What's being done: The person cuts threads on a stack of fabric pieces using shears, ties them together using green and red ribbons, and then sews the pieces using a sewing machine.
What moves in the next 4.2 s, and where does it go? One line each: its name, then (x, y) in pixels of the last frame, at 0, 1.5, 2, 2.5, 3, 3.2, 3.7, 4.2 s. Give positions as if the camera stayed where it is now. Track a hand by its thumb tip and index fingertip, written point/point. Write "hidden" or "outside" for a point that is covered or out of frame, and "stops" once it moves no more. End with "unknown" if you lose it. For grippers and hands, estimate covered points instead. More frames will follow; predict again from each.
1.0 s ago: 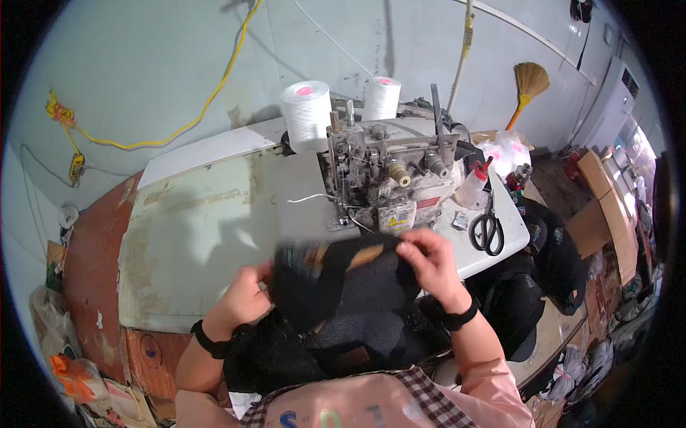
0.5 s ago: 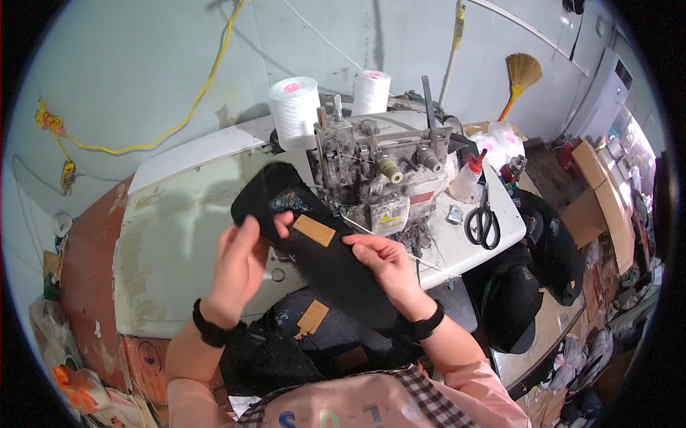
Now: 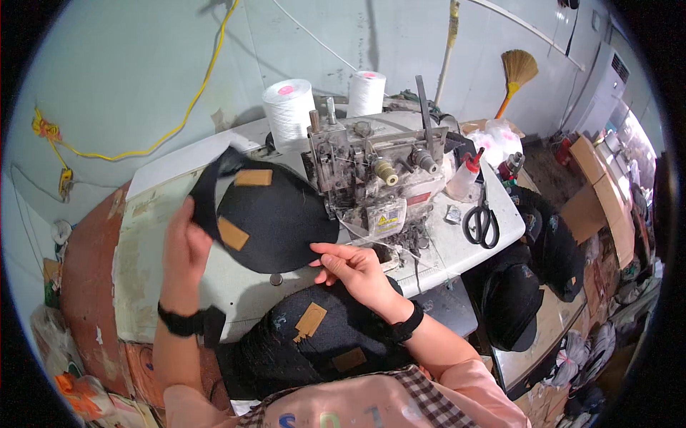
black oval fabric piece with tan patches: (270, 217) (313, 271) (308, 263) (305, 258) (291, 268) (284, 251) (277, 207) (279, 250)
left hand: (180, 201)/(196, 202) (294, 276)/(297, 257) (319, 270)/(328, 245) (322, 267)/(328, 251) (264, 215)/(265, 213) (244, 209)/(255, 204) (206, 194)/(219, 174) (303, 306)/(302, 287)
right hand: (325, 259)/(313, 245) (346, 286)/(332, 278) (343, 288)/(360, 251) (327, 313)/(320, 287) (352, 281)/(341, 268) (351, 277)/(340, 264) (340, 262)/(330, 243) (353, 265)/(351, 254)

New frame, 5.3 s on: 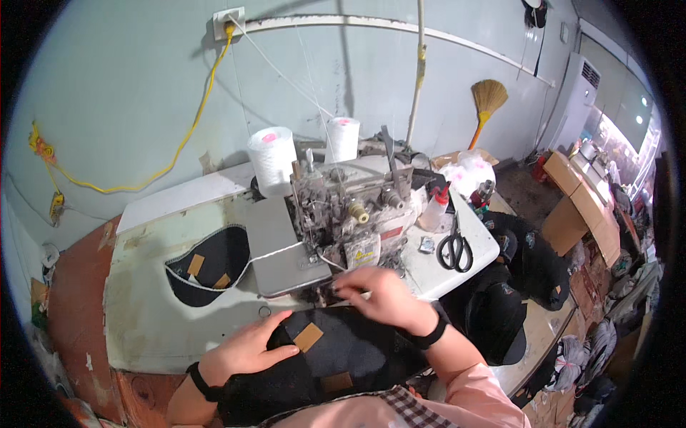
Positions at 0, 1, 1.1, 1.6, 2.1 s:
black oval fabric piece with tan patches: (332, 348) (323, 355) (322, 353) (299, 306) (261, 247)
left hand: (295, 350)/(289, 316) (285, 347)/(288, 335) (277, 344)/(284, 326) (260, 306)/(270, 293) (187, 226)/(204, 216)
right hand: (347, 292)/(344, 283) (342, 318)/(330, 300) (346, 315)/(340, 303) (333, 291)/(324, 278) (310, 292)/(300, 281)

